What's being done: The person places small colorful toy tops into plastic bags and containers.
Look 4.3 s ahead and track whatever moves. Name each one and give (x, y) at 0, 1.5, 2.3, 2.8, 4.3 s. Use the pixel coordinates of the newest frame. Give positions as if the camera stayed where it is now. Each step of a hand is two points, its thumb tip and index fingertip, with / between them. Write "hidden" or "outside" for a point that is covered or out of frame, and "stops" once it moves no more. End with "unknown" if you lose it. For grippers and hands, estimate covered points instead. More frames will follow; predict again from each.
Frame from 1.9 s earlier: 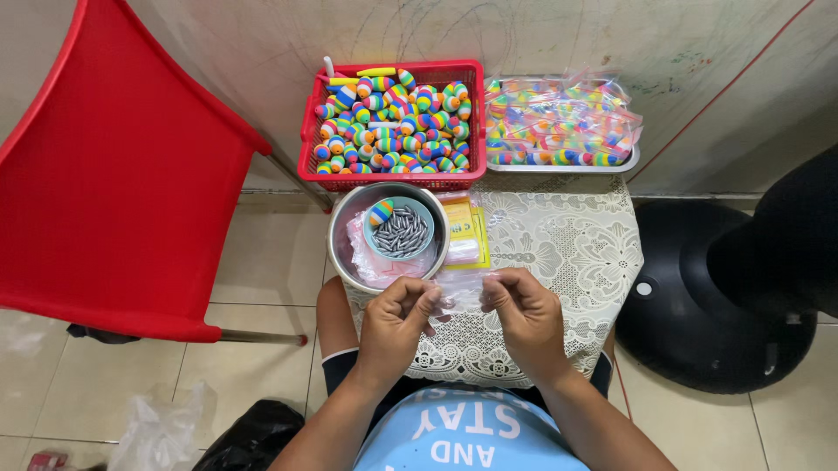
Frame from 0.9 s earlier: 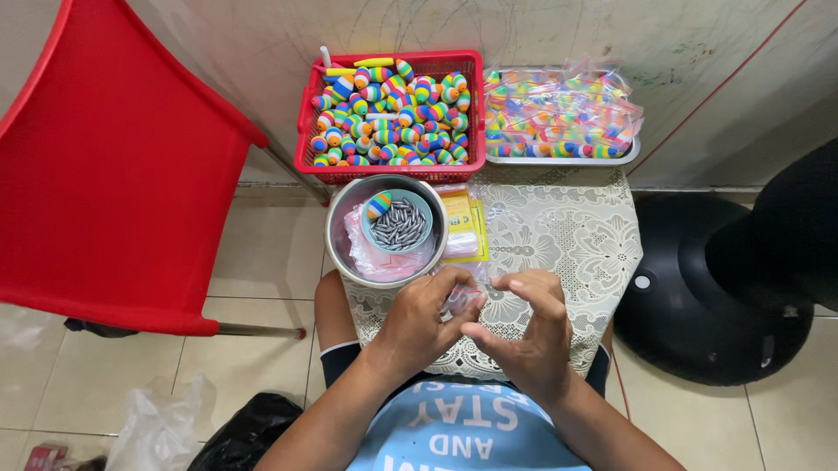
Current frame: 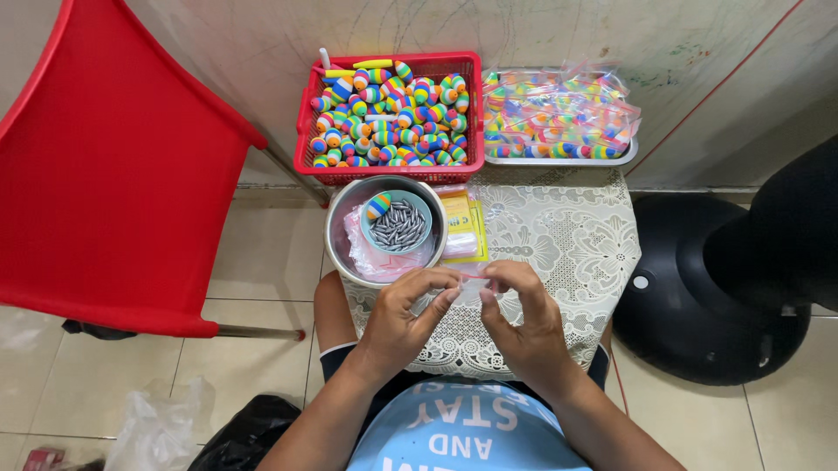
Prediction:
small clear zip bag: (469, 285) (471, 289) (470, 288) (462, 286) (356, 294)
left hand: (457, 294)/(462, 289) (488, 313)/(472, 278) (485, 313)/(468, 278) (447, 294)/(447, 289) (377, 294)/(359, 268)
right hand: (483, 298)/(489, 274) (475, 303)/(468, 306) (466, 311)/(463, 304) (497, 294)/(491, 289) (402, 225)/(398, 210)

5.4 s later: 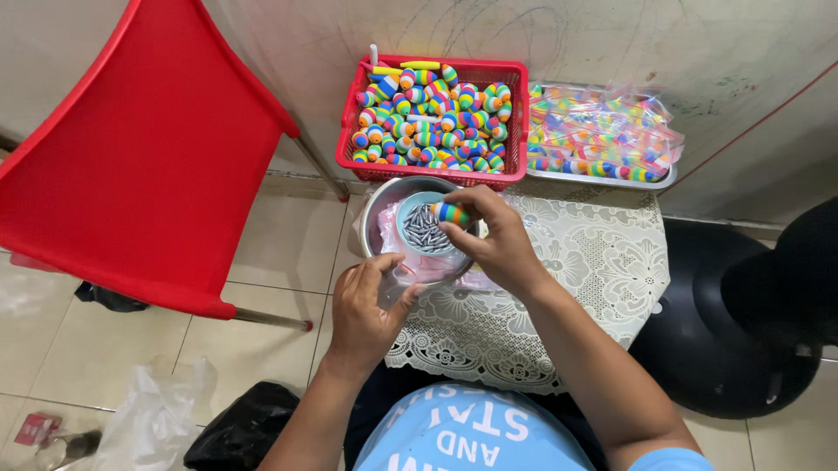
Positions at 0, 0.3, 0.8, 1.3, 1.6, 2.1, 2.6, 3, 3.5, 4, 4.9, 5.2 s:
small clear zip bag: (399, 280) (433, 268) (483, 271) (506, 279) (490, 279) (485, 279) (486, 289) (492, 298) (495, 296) (494, 299) (489, 289) (511, 285)
rainbow striped toy top: (450, 213) (485, 238) (519, 258) (493, 282) (480, 281) (466, 282) (470, 296) (480, 306) (483, 305) (483, 309) (471, 297) (487, 292)
left hand: (423, 288)/(401, 257) (456, 279)/(437, 243) (505, 285)/(490, 241) (527, 302)/(517, 254) (501, 306)/(468, 233) (492, 298)/(480, 270) (506, 288)/(507, 268) (510, 286)/(516, 280) (506, 288)/(511, 284) (504, 289)/(501, 289) (484, 272)/(480, 276) (496, 271)/(491, 277)
right hand: (441, 227)/(443, 197) (483, 252)/(494, 221) (538, 270)/(548, 244) (490, 301)/(508, 285) (517, 285)/(508, 290) (504, 295)/(499, 289) (500, 303)/(493, 297) (508, 292)/(508, 284) (504, 293)/(504, 289) (505, 295)/(501, 295) (504, 303)/(503, 307) (536, 294)/(535, 307)

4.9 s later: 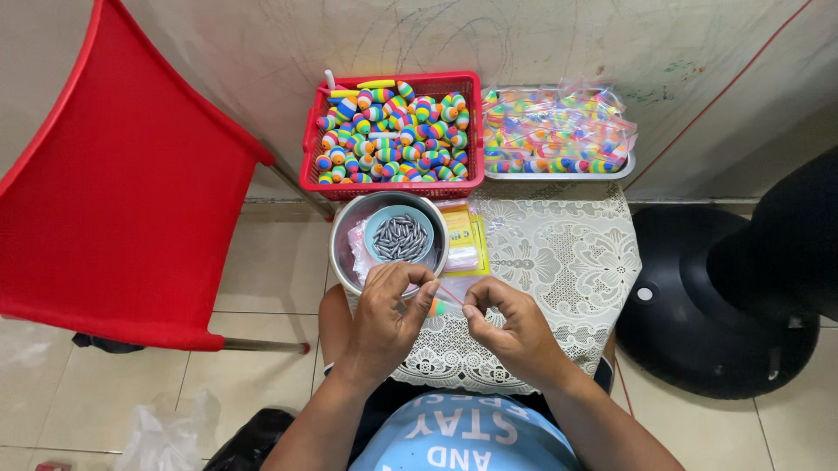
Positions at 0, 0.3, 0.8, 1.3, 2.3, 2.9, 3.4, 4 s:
small clear zip bag: (448, 298) (470, 291) (494, 283) (527, 137) hidden hidden hidden hidden
rainbow striped toy top: (433, 307) (451, 300) (479, 284) (522, 142) hidden hidden hidden hidden
left hand: (436, 282)/(435, 287) (450, 280)/(449, 286) (496, 284)/(489, 272) (436, 291)/(429, 269) (432, 304)/(427, 280) (430, 307)/(426, 283) (436, 316)/(432, 290) (449, 317)/(448, 293)
right hand: (466, 310)/(466, 314) (497, 297)/(497, 311) (489, 290)/(480, 279) (525, 137)/(524, 134) (516, 159)/(517, 162) (543, 122)/(545, 122) (495, 159)/(496, 128) (590, 101)/(608, 77)

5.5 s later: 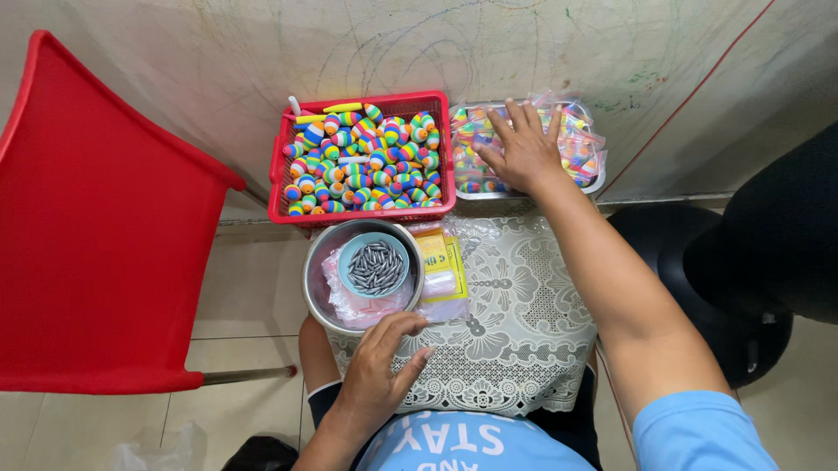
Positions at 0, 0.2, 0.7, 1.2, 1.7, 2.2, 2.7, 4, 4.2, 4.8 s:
rainbow striped toy top: (313, 135) (313, 135) (313, 135) (313, 135) (313, 135) (313, 135) (313, 135) (309, 130) (326, 179) (363, 251)
left hand: (430, 350)/(426, 323) (426, 352)/(422, 325) (423, 351)/(419, 323) (419, 354)/(416, 325) (394, 336)/(389, 313) (348, 310)/(343, 302) (345, 246)/(342, 245) (316, 141)/(298, 125) (333, 190)/(316, 178) (335, 286)/(329, 278)
right hand: (474, 146)/(488, 111) (469, 125)/(473, 103) (454, 145)/(456, 117) (466, 131)/(471, 102) (517, 222)/(521, 194) (470, 314)/(472, 291) (471, 311)/(477, 292) stops

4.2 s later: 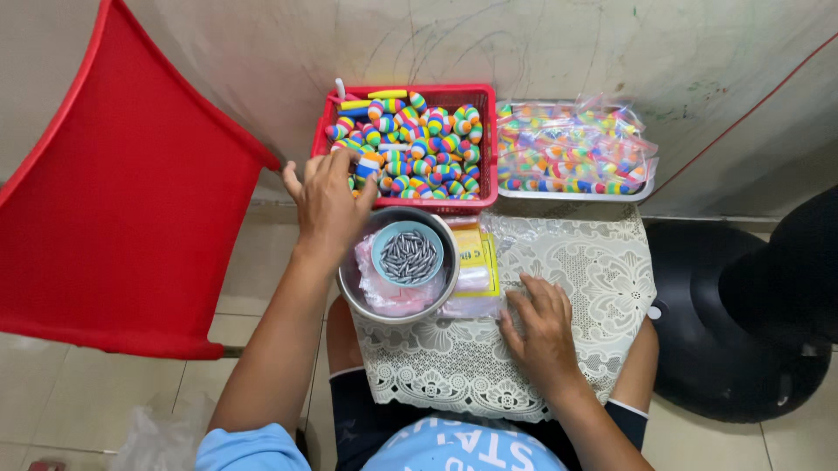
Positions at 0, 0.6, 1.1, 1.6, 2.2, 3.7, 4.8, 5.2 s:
rainbow striped toy top: (367, 166) (393, 252) stops
light blue bowl of metal pellets: (407, 254) (407, 254) (407, 254) (407, 254) (407, 254) (402, 276) stops
left hand: (372, 178)/(356, 164) (366, 275)/(361, 267) (430, 329)/(413, 311) (431, 335)/(411, 306) (420, 339)/(412, 304) (432, 327)/(407, 303) (377, 230)/(380, 227) (386, 229)/(387, 227)

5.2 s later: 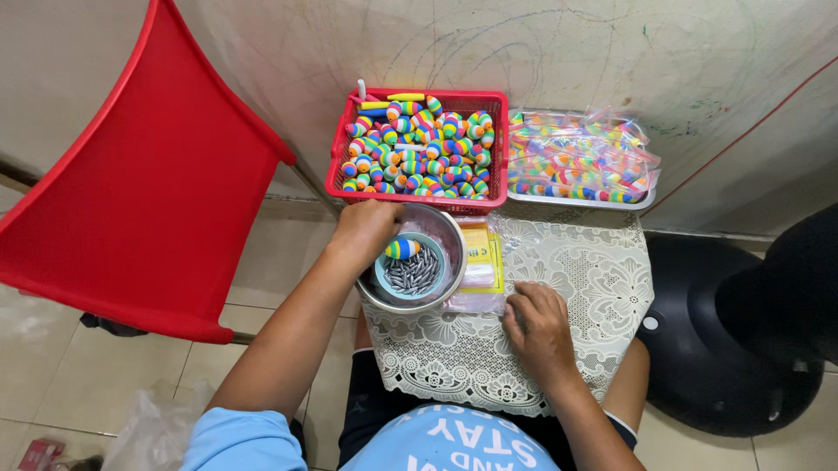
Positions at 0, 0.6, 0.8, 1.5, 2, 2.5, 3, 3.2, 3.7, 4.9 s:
small clear zip bag: hidden hidden (400, 222) (404, 246) (456, 317) (469, 311) (467, 315) (480, 314) (489, 315) (450, 352)
left hand: (399, 225)/(400, 224) (403, 224)/(399, 226) (403, 216)/(399, 220) (390, 221)/(398, 233) (433, 306)/(435, 310) (442, 303)/(442, 305) (472, 366)/(438, 288) (487, 354)/(479, 277) (497, 330)/(496, 287) (468, 373)/(456, 331)
right hand: (506, 306)/(509, 302) (507, 307)/(509, 303) (507, 308)/(510, 303) (523, 299)/(520, 292) (483, 313)/(475, 309) (495, 307)/(493, 306) (488, 314)/(508, 335) (463, 319)/(502, 337) (484, 345)/(539, 325) (444, 374)/(446, 366)

